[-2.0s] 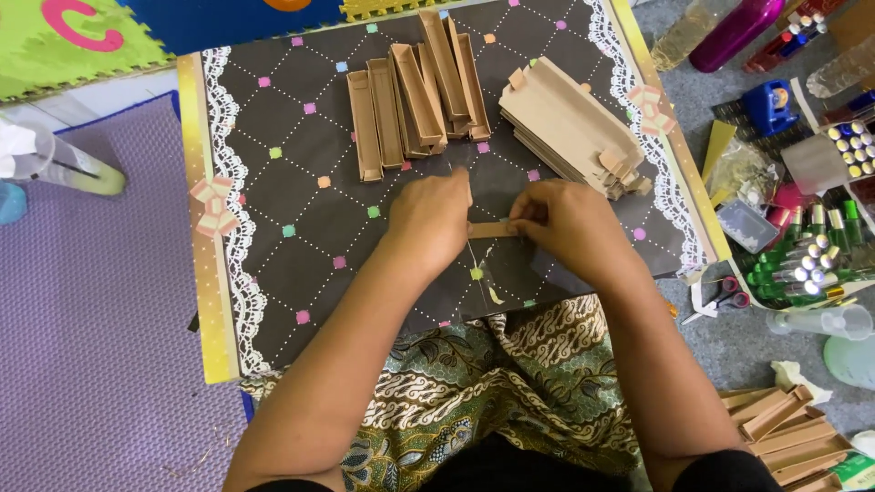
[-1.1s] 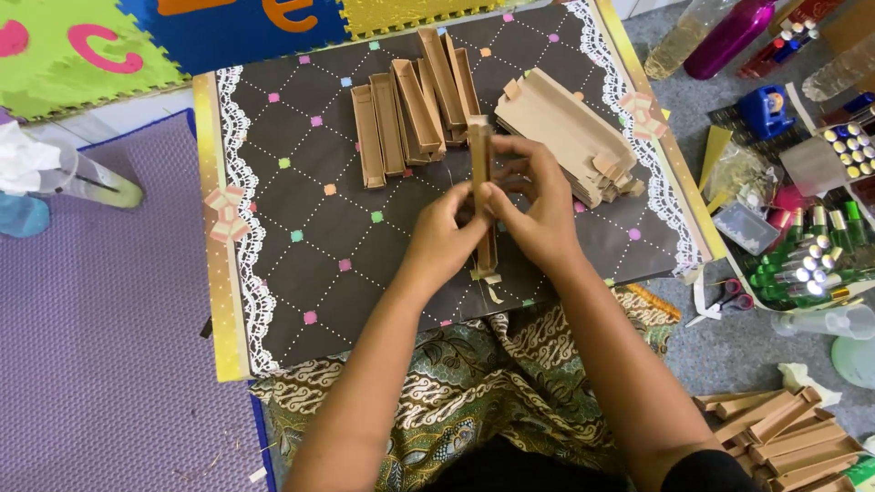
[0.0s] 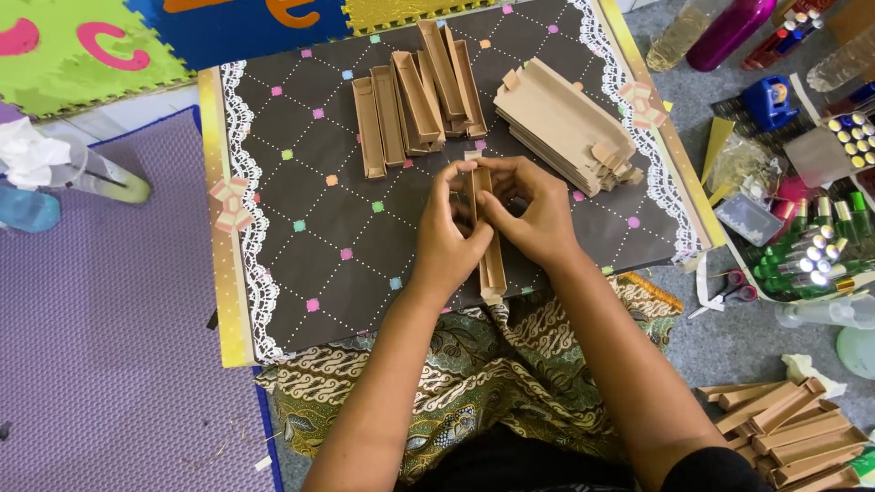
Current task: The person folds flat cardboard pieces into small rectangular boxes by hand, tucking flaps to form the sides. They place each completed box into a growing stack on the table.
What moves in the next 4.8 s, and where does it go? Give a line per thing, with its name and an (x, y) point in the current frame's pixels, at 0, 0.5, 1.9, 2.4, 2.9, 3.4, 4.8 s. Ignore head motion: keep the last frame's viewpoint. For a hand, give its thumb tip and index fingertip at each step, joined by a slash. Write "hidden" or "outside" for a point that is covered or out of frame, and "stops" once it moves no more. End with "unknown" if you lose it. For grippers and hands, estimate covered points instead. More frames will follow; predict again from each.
narrow brown cardboard box: (485, 230) (478, 234) (466, 180) (501, 213) (492, 225) (487, 225) (481, 239)
left hand: (480, 220)/(469, 160) (476, 222)/(472, 168) (470, 190)/(483, 164) (500, 220)/(514, 209) (490, 222)/(480, 163) (484, 215)/(471, 163) (485, 216)/(479, 172)
right hand: (478, 194)/(482, 163) (494, 178)/(488, 156) (483, 213)/(494, 202) (504, 187)/(532, 127) (491, 199)/(510, 146) (511, 178)/(507, 163) (486, 184)/(484, 170)

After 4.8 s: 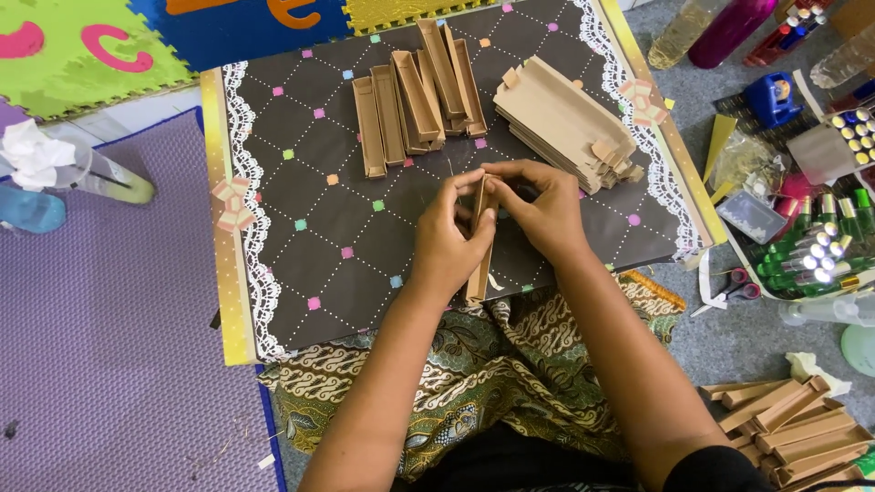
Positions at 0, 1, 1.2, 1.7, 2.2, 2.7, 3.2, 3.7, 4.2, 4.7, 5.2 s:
narrow brown cardboard box: (481, 238) (431, 188) (430, 170) (372, 114) (386, 109) stops
brown cardboard box blank with end flaps: (566, 116) (566, 116) (566, 116) (566, 116) (567, 126) (471, 223) (467, 222) (464, 219) stops
left hand: (484, 214)/(478, 171) (408, 182)/(422, 183) (437, 177)/(417, 149) (372, 137)/(352, 100) (408, 155)/(393, 121) (509, 258)/(504, 208) (474, 259)/(449, 218) (436, 254)/(437, 248) (429, 246)/(434, 245) (433, 242)/(435, 239) (435, 245)/(437, 238)
right hand: (485, 183)/(484, 169) (492, 183)/(496, 163) (486, 185)/(497, 165) (534, 164)/(545, 120) (549, 165)/(547, 154) (508, 254)/(497, 251) (504, 255)/(519, 226) (509, 229)/(524, 221) (505, 225)/(507, 232) (503, 233)/(504, 223) (477, 251)/(453, 224)

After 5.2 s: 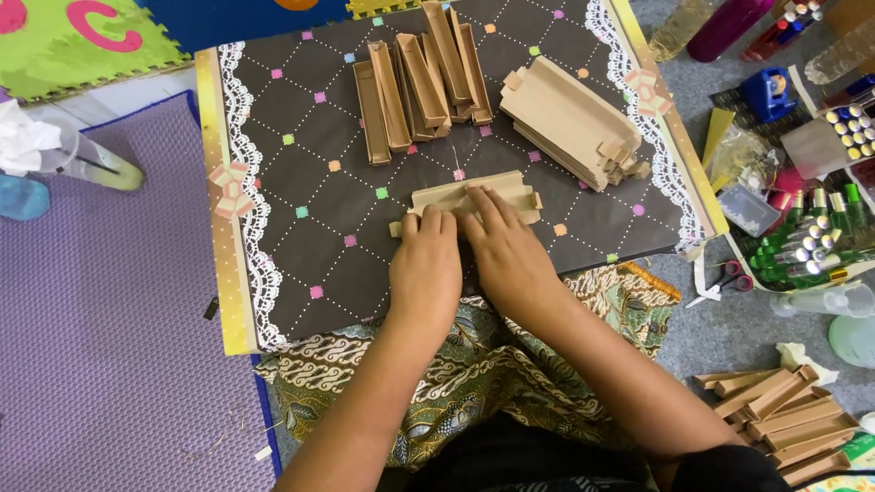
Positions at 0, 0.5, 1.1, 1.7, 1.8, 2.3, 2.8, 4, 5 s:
brown cardboard box blank with end flaps: (469, 204) (470, 205) (472, 214) (470, 214) (470, 216) (472, 221) (474, 218) (472, 214) (486, 209)
left hand: (440, 234)/(442, 226) (452, 237)/(440, 235) (446, 235)/(443, 218) (443, 234)/(439, 215) (444, 234)/(440, 215) (436, 224)/(448, 215) (444, 249)/(452, 228) (445, 219)/(447, 200) (444, 197)/(446, 207)
right hand: (484, 240)/(458, 212) (504, 222)/(511, 207) (499, 217)/(504, 205) (497, 210)/(502, 200) (497, 211)/(502, 201) (496, 208)/(502, 206) (504, 237)/(493, 219) (494, 206)/(502, 194) (534, 200)/(514, 173)

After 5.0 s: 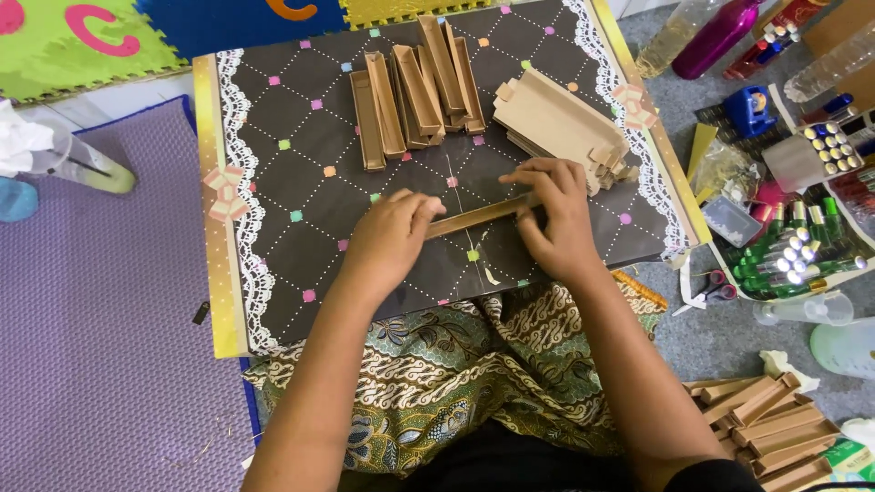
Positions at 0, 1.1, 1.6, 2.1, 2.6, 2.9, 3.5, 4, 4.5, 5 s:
brown cardboard box blank with end flaps: (477, 216) (476, 151) (462, 166) (475, 190) (467, 194) (469, 192) (472, 186) (465, 179) (476, 194) (472, 192)
left hand: (436, 204)/(438, 213) (466, 156)/(445, 82) (451, 146)/(447, 96) (448, 124)/(447, 128) (452, 139)/(451, 119) (452, 134)/(451, 115) (456, 145)/(457, 103) (444, 148)/(448, 96) (460, 129)/(460, 125) (451, 118)/(460, 117)
right hand: (523, 208)/(505, 182) (477, 141)/(489, 80) (464, 142)/(475, 98) (468, 136)/(477, 119) (476, 133)/(483, 97) (481, 135)/(486, 96) (477, 129)/(486, 94) (483, 140)/(488, 89) (486, 143)/(472, 124) (458, 148)/(463, 128)

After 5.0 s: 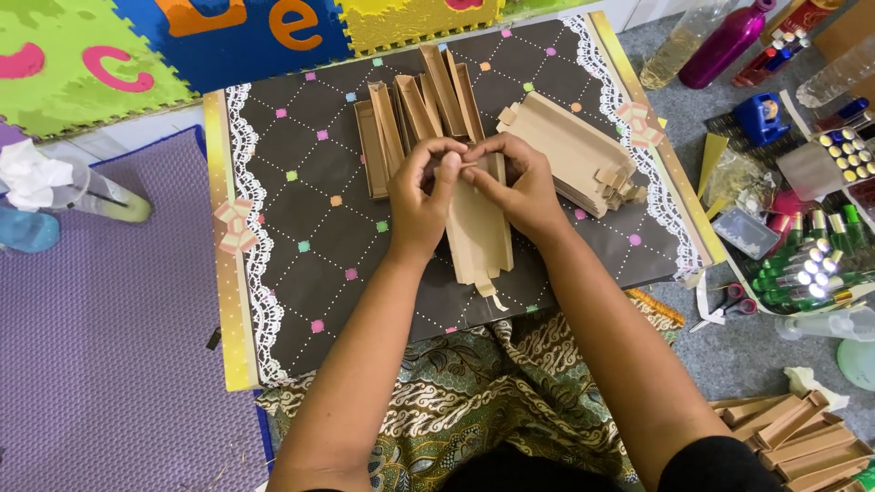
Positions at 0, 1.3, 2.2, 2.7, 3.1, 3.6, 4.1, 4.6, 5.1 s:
brown cardboard box blank with end flaps: (477, 219) (514, 149) (483, 215) (470, 218) (481, 226) (471, 217) (488, 206) (486, 204) (474, 174)
left hand: (453, 149)/(463, 146) (446, 188)/(467, 158) (464, 162)/(459, 161) (445, 162)/(447, 143) (471, 179)/(470, 151) (458, 154)/(452, 141) (485, 188)/(492, 151) (481, 174)/(493, 148) (467, 184)/(476, 140)
right hand: (461, 174)/(467, 155) (543, 119)/(576, 97) (480, 151)/(474, 122) (468, 176)/(464, 143) (469, 162)/(470, 162) (465, 177)/(462, 149) (512, 121)/(511, 127) (490, 140)/(500, 118) (508, 151)/(514, 97)

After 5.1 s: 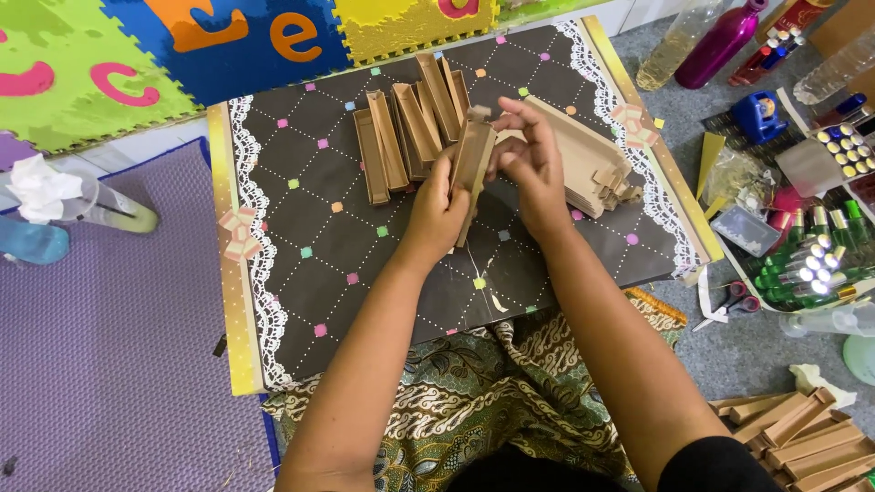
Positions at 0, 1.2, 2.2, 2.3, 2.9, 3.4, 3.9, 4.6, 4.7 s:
brown cardboard box blank with end flaps: (469, 179) (477, 192) (474, 205) (475, 206) (417, 141) (438, 156) (474, 182) stops
left hand: (462, 188)/(470, 145) (474, 179)/(485, 157) (480, 184)/(490, 173) (480, 183)/(489, 170) (426, 158)/(426, 128) (428, 156)/(448, 140) (474, 176)/(475, 137) (474, 178)/(485, 143) (472, 180)/(483, 145)
right hand: (501, 156)/(506, 103) (513, 135)/(500, 114) (495, 149)/(497, 142) (493, 150)/(493, 141) (471, 167)/(476, 137) (479, 194)/(484, 148) (493, 146)/(493, 143) (511, 136)/(526, 100) (506, 134)/(538, 92)

